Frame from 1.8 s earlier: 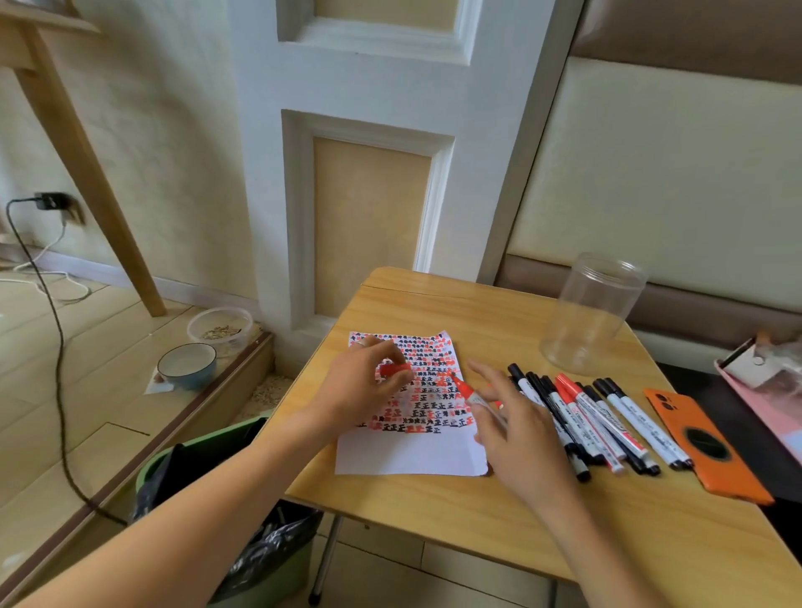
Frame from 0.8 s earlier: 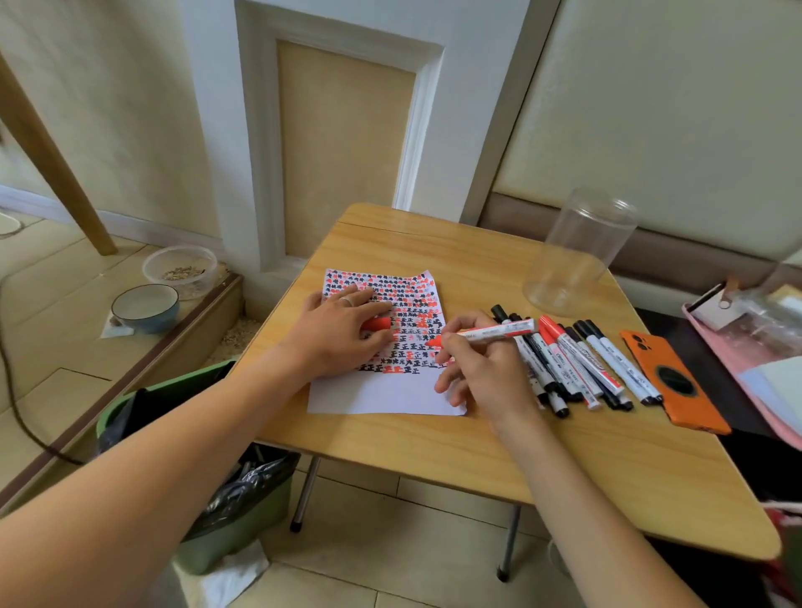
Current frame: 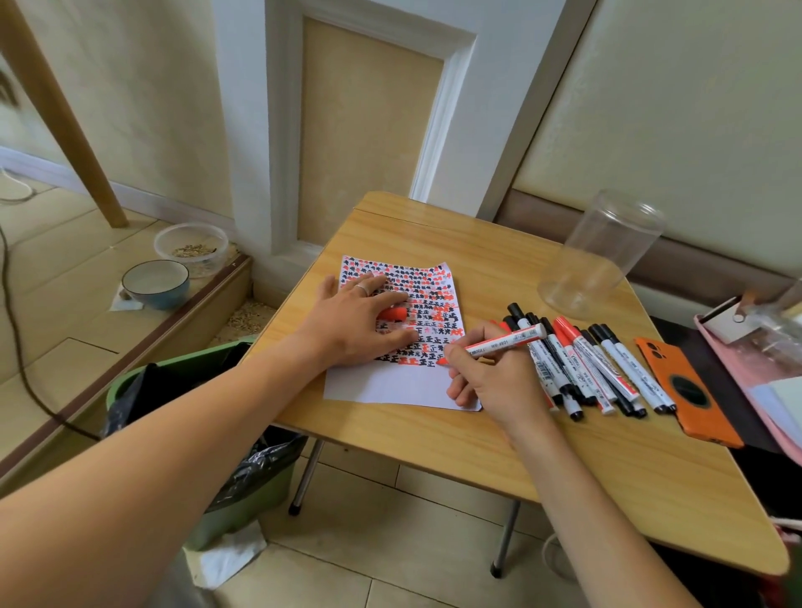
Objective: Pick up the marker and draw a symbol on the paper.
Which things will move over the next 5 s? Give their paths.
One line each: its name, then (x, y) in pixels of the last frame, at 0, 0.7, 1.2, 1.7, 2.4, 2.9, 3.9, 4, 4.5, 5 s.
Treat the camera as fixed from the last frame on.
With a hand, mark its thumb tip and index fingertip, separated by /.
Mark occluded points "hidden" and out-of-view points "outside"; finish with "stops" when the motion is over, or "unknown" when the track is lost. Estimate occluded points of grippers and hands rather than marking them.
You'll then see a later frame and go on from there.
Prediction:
red marker with white barrel: (496, 345) (497, 347) (498, 344) (492, 349) (508, 341) (488, 342) (447, 344) stops
red marker cap: (393, 313) (394, 314) (393, 313) (393, 314) (392, 316) (424, 338) (404, 325) (403, 323) (405, 318) (409, 318)
left hand: (417, 328)/(406, 292) (416, 329)/(406, 291) (416, 327)/(405, 290) (416, 327)/(405, 290) (403, 318)/(404, 310) (422, 344)/(430, 334) (444, 348)/(436, 338) (442, 343)/(432, 336) (443, 334)/(434, 327) (446, 329)/(425, 308)
right hand: (449, 345)/(456, 353) (450, 348)/(459, 357) (452, 344)/(460, 355) (449, 349)/(457, 358) (460, 333)/(464, 349) (462, 332)/(464, 339) (446, 346)/(451, 347) (444, 348)/(448, 345) (447, 342)/(448, 349) (442, 349)/(443, 346)

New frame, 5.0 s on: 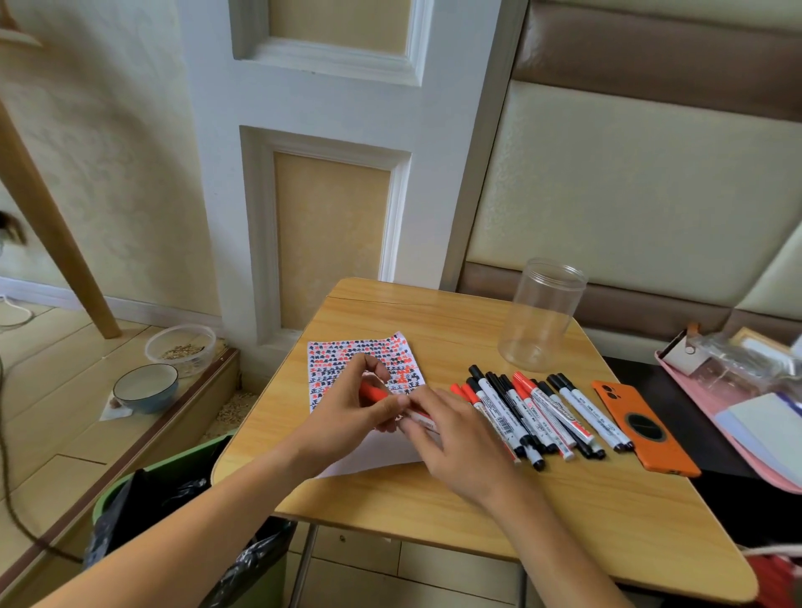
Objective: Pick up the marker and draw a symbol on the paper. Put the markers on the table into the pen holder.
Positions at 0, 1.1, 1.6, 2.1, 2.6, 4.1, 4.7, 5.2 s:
clear plastic jar: (541, 315) (541, 315) (544, 312) (490, 297) (401, 349) (370, 359) (385, 368) (412, 356)
bunch of red and black markers: (499, 417) (499, 417) (499, 417) (499, 417) (499, 417) (474, 402) (510, 335) (509, 321)
left hand: (405, 399)/(386, 382) (476, 358)/(477, 343) (574, 313)/(516, 281) (520, 308)/(468, 255) (430, 369)/(384, 296) (390, 411)/(405, 324) (415, 415)/(413, 324) (451, 397)/(427, 308)
right hand: (402, 418)/(404, 415) (470, 395)/(497, 377) (497, 392)/(506, 388) (457, 390)/(490, 371) (454, 395)/(484, 374) (454, 406)/(479, 383) (477, 317)/(502, 303) (493, 299)/(512, 287)

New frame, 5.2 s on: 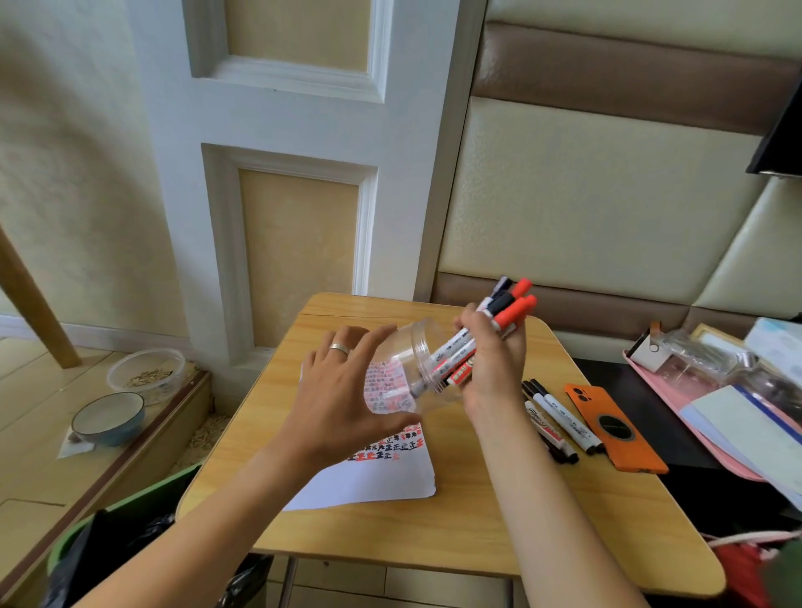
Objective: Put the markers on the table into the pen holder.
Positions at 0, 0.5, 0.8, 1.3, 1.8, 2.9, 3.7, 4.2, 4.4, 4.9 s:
clear plastic jar: (382, 374) (372, 355) (377, 356) (388, 369) (386, 384) (376, 388) (374, 390) (403, 384) (394, 383) (388, 378)
bunch of red and black markers: (474, 336) (398, 359) (389, 366) (396, 386) (391, 400) (387, 401) (389, 403) (406, 399) (402, 398) (393, 396)
bunch of red and black markers: (549, 436) (549, 436) (549, 436) (549, 436) (512, 416) (479, 403) (485, 381) (500, 337) (474, 325) (455, 328)
left hand: (422, 414)/(395, 324) (404, 396)/(364, 320) (405, 393)/(368, 315) (417, 408)/(389, 321) (427, 425)/(417, 344) (414, 432)/(407, 345) (413, 435)/(407, 347) (438, 426)/(414, 332) (431, 419)/(404, 330) (420, 417)/(392, 328)
right hand: (460, 313)/(478, 300) (388, 331)/(398, 323) (407, 326)/(436, 308) (448, 328)/(442, 318) (459, 407)/(513, 387) (470, 425)/(495, 407) (461, 371)/(469, 361) (472, 303)/(488, 302) (437, 301)/(450, 297) (426, 300)/(436, 304)

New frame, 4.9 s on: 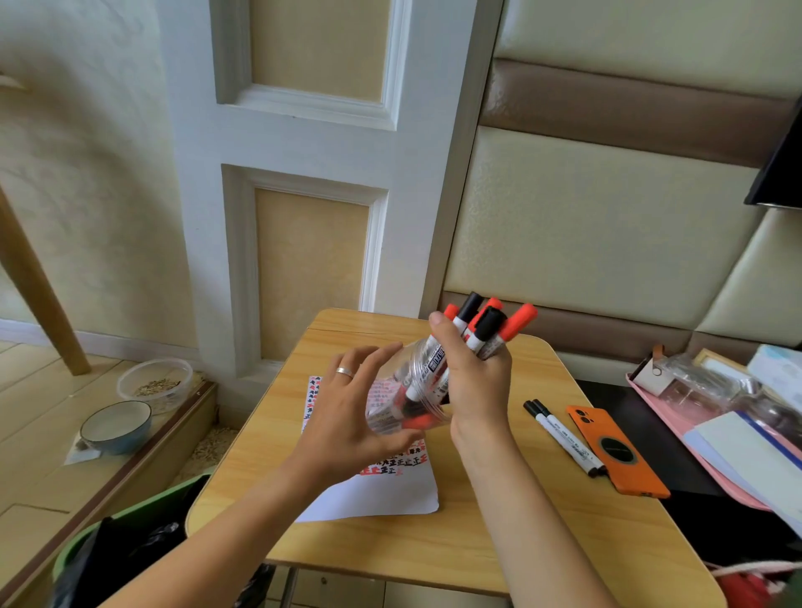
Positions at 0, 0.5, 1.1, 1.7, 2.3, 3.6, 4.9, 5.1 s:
clear plastic jar: (395, 394) (390, 394) (389, 388) (392, 383) (413, 406) (391, 386) (378, 387) (379, 388)
bunch of red and black markers: (399, 411) (387, 406) (386, 401) (392, 395) (424, 416) (390, 409) (377, 403) (378, 404)
bunch of red and black markers: (461, 347) (431, 366) (418, 375) (405, 383) (436, 416) (395, 403) (373, 397) (374, 398)
pair of black markers: (565, 438) (565, 438) (565, 438) (565, 438) (562, 434) (409, 346) (368, 386) (368, 390)
left hand: (425, 432)/(400, 345) (418, 423)/(393, 340) (420, 423)/(393, 339) (422, 418)/(395, 337) (446, 447)/(447, 369) (403, 404)/(382, 339) (393, 383)/(368, 337) (394, 382)/(366, 337)
right hand: (434, 320)/(442, 324) (396, 333)/(405, 349) (436, 318)/(428, 368) (435, 342)/(425, 353) (527, 418)/(541, 404) (403, 327)/(411, 340) (373, 336)/(373, 348) (355, 309)/(374, 332)

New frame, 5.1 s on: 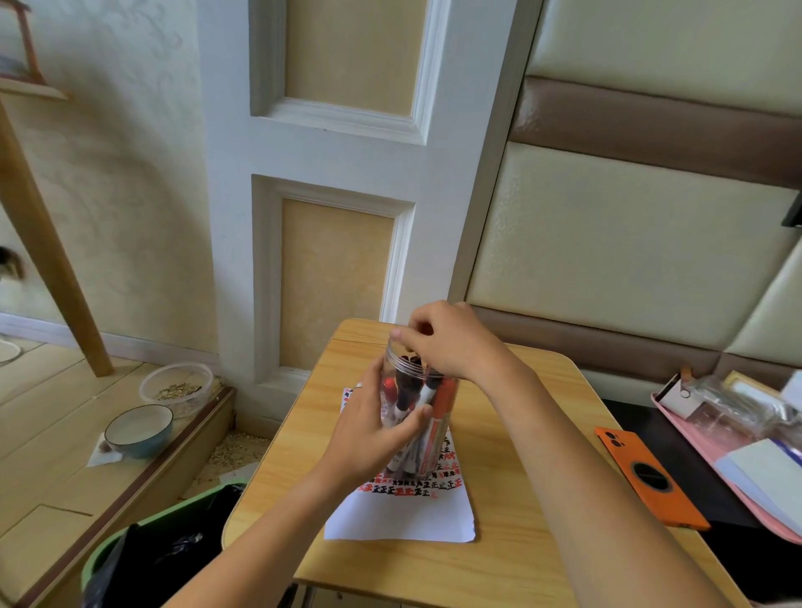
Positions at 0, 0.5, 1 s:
left hand: (432, 402)/(401, 354) (429, 407)/(406, 362) (435, 432)/(398, 352)
right hand: (393, 327)/(411, 350) (401, 357)/(424, 385) (426, 420)/(454, 359)

